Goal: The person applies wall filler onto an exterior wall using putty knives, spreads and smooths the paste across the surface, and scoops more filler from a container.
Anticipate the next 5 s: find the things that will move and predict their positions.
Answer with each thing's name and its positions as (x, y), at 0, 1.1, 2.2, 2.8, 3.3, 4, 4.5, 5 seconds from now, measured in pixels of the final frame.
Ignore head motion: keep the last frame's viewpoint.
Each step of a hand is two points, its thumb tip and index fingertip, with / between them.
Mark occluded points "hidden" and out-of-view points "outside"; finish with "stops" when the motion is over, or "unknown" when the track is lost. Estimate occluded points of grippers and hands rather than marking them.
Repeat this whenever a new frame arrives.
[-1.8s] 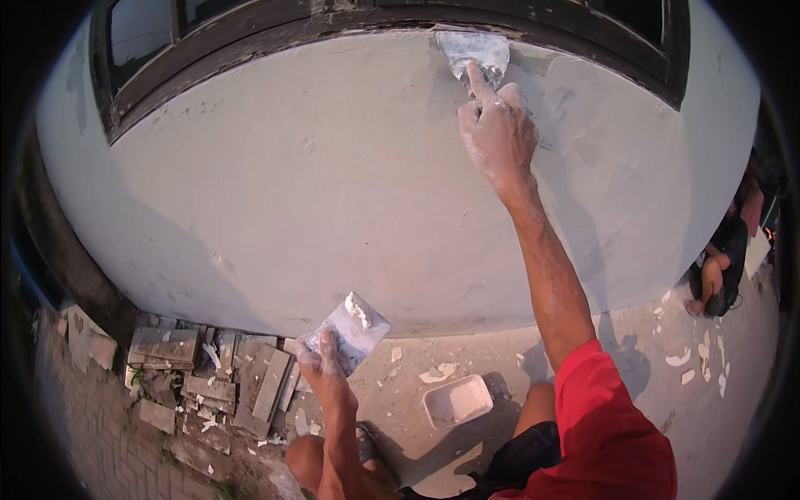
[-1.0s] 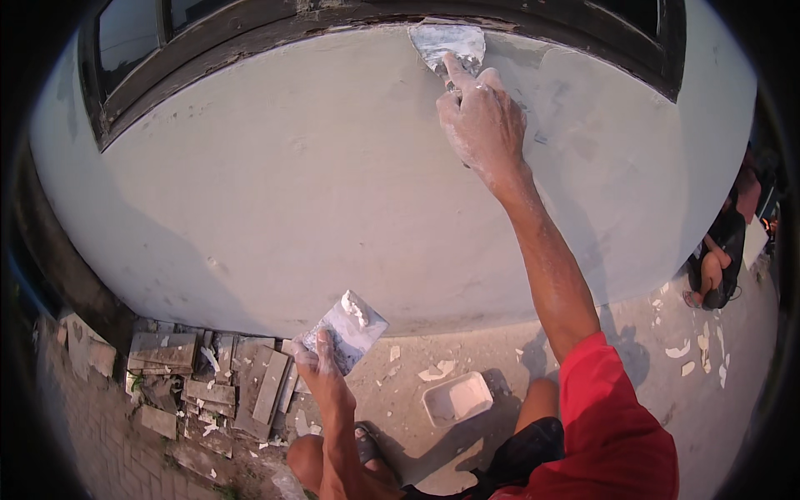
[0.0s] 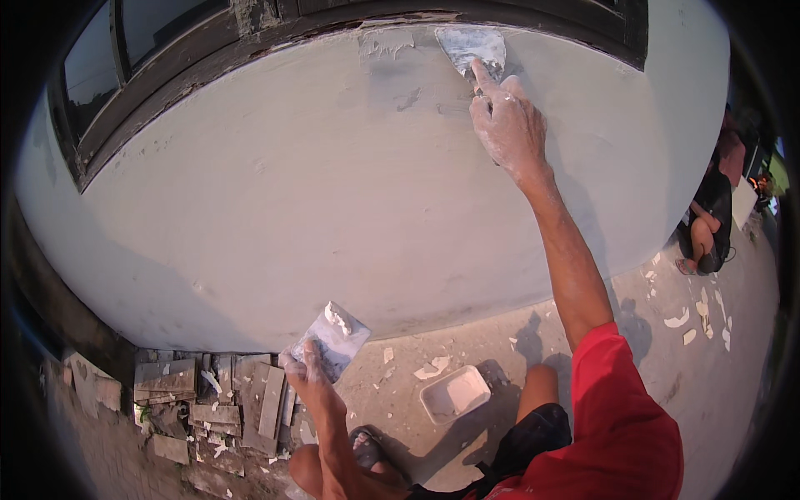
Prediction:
tapered putty knife with dark handle: (476, 57) (361, 71) (584, 77) (416, 316) (415, 301) (374, 60) (404, 89) (393, 65)
wide square-bladed putty knife: (330, 344) (330, 344) (341, 337) (370, 344) (360, 340) (343, 344) stops
left hand: (308, 343)/(308, 344) (309, 344)/(303, 340) (319, 338)/(316, 339) (347, 337)/(350, 337) (337, 336)/(335, 336) (321, 342)/(319, 343) stops
right hand: (485, 102)/(485, 69) (418, 75)/(375, 65) (630, 108)/(599, 81) (452, 322)/(431, 311) (479, 283)/(438, 281) (440, 61)/(393, 51) (473, 104)/(430, 89) (456, 77)/(418, 62)

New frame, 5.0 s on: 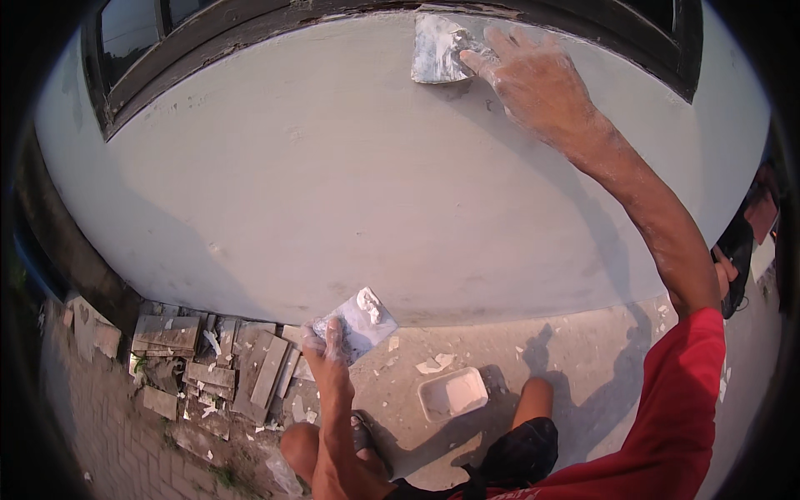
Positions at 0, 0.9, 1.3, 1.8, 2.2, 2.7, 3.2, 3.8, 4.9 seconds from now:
tapered putty knife with dark handle: (448, 52) (586, 78) (653, 124) (446, 293) (486, 272) (506, 192) (466, 92) (416, 91) (632, 163)
wide square-bladed putty knife: (356, 326) (356, 325) (359, 325) (398, 315) (376, 317) (355, 312) (352, 317) (354, 321) (354, 325)
left hand: (334, 320)/(332, 322) (336, 319)/(333, 323) (339, 320)/(337, 324) (378, 303)/(381, 299) (348, 309)/(343, 310) (329, 310)/(326, 313) (329, 313)/(327, 317) (331, 314)/(327, 315) (329, 322)/(327, 322)
right hand: (511, 74)/(473, 53) (638, 111)/(606, 83) (678, 164)/(661, 132) (483, 310)/(470, 287) (538, 285)/(508, 269) (561, 226)/(533, 205) (520, 113)/(495, 95) (469, 116)/(446, 101) (657, 206)/(648, 175)

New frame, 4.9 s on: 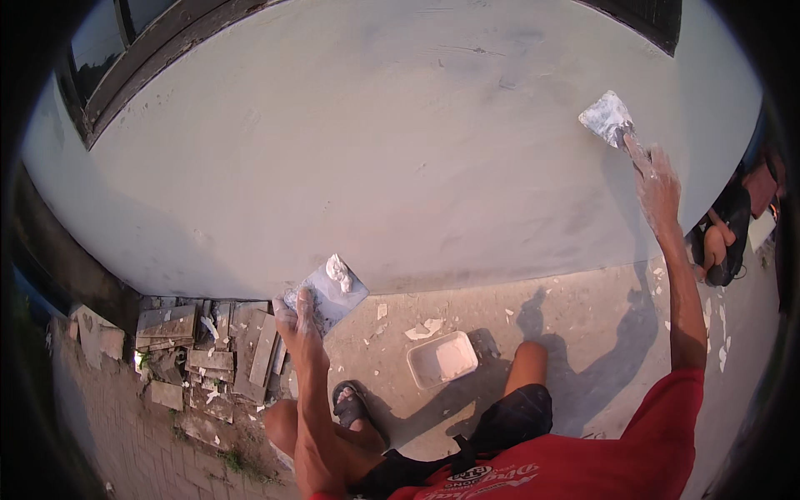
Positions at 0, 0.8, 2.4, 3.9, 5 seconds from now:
tapered putty knife with dark handle: (612, 122) (472, 107) (550, 99) (462, 14) (442, 21)
left hand: (302, 292)/(302, 293) (306, 293)/(304, 295) (308, 291)/(307, 294) (322, 288)/(320, 295) (310, 295)/(307, 300)
right hand: (641, 168)/(629, 135) (537, 139)/(498, 114) (592, 144)/(568, 110) (531, 49)/(496, 20) (497, 39)/(470, 21)

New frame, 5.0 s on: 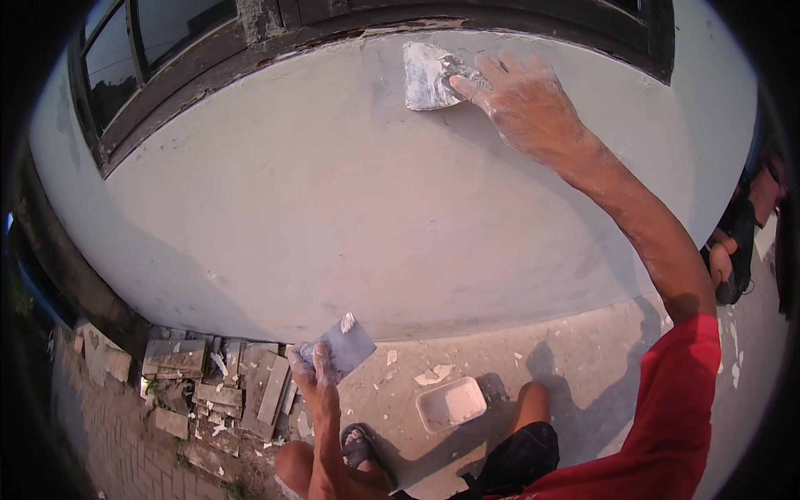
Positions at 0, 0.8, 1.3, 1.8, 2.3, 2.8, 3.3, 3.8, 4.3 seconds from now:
tapered putty knife with dark handle: (438, 77) (434, 63) (503, 96) (516, 99) (425, 72) (483, 78) (516, 65) (399, 69) (590, 85)
right hand: (492, 92)/(465, 76) (518, 80)/(469, 69) (569, 128)/(525, 102) (571, 126)/(533, 106) (491, 87)/(449, 73) (553, 105)/(508, 83) (578, 94)/(536, 73) (472, 78)/(422, 66) (631, 119)/(605, 90)

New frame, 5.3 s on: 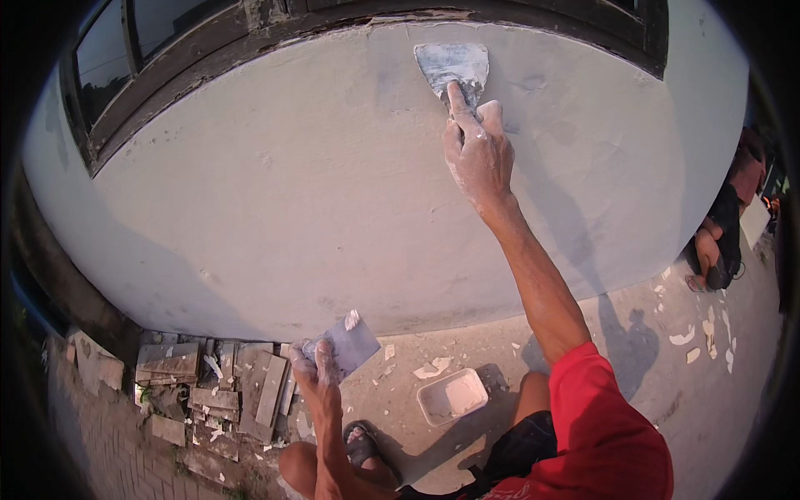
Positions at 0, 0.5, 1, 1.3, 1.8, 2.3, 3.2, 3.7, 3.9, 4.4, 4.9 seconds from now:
tapered putty knife with dark handle: (455, 76) (515, 59) (530, 71) (432, 82) (427, 55) (503, 55) (559, 96) (437, 110) (418, 123) (398, 306) (404, 290)
wide square-bladed putty knife: (345, 346) (345, 345) (348, 343) (346, 345) (343, 346) (346, 346) (344, 348) (351, 346) (357, 345) (358, 327) (355, 323)
left hand: (321, 344)/(318, 347) (324, 344)/(307, 337) (325, 342)/(316, 339) (323, 343)/(321, 344) (321, 342)/(317, 342) (324, 341)/(320, 341) (322, 346)/(303, 339) (327, 342)/(326, 347) (333, 342)/(332, 348) (334, 324)/(337, 323) (328, 329)/(326, 333)
right hand: (455, 124)/(457, 89) (511, 106)/(513, 75) (531, 116)/(530, 86) (497, 117)/(463, 93) (494, 73)/(449, 60) (567, 79)/(524, 59) (605, 132)/(581, 103) (497, 130)/(456, 117) (484, 142)/(440, 130) (436, 321)/(417, 309) (465, 293)/(430, 286)

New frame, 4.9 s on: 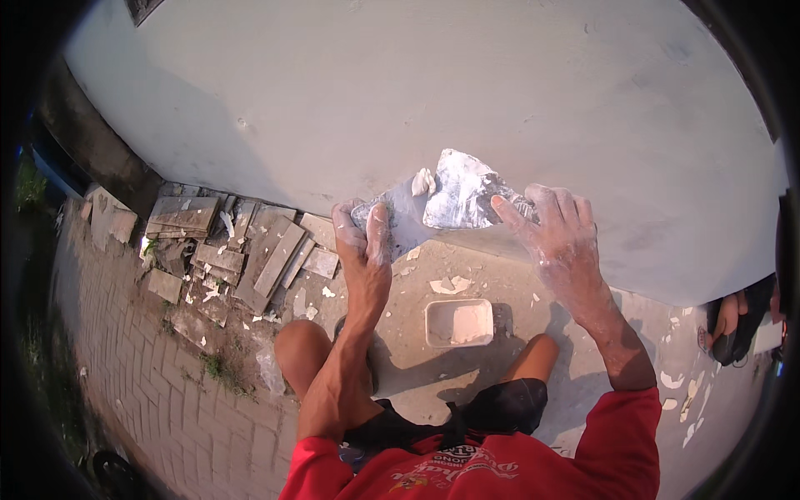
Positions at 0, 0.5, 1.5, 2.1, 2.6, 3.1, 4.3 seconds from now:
tapered putty knife with dark handle: (474, 196) (584, 45) (553, 20) (643, 81) (693, 173) (635, 91) (623, 126)
wide square-bladed putty knife: (405, 215) (380, 220) (375, 224) (372, 228) (375, 231) stops
left hand: (373, 212)/(367, 216) (351, 216)/(348, 223) (351, 219)/(345, 221) (350, 221)/(346, 227) (353, 224)/(349, 231) (346, 228)/(340, 228) (338, 231)/(334, 234)
right hand: (537, 227)/(505, 204) (635, 110)/(608, 68) (596, 64)/(578, 36) (678, 134)/(659, 99) (684, 206)/(696, 178) (597, 111)/(621, 93) (601, 161)/(616, 134)

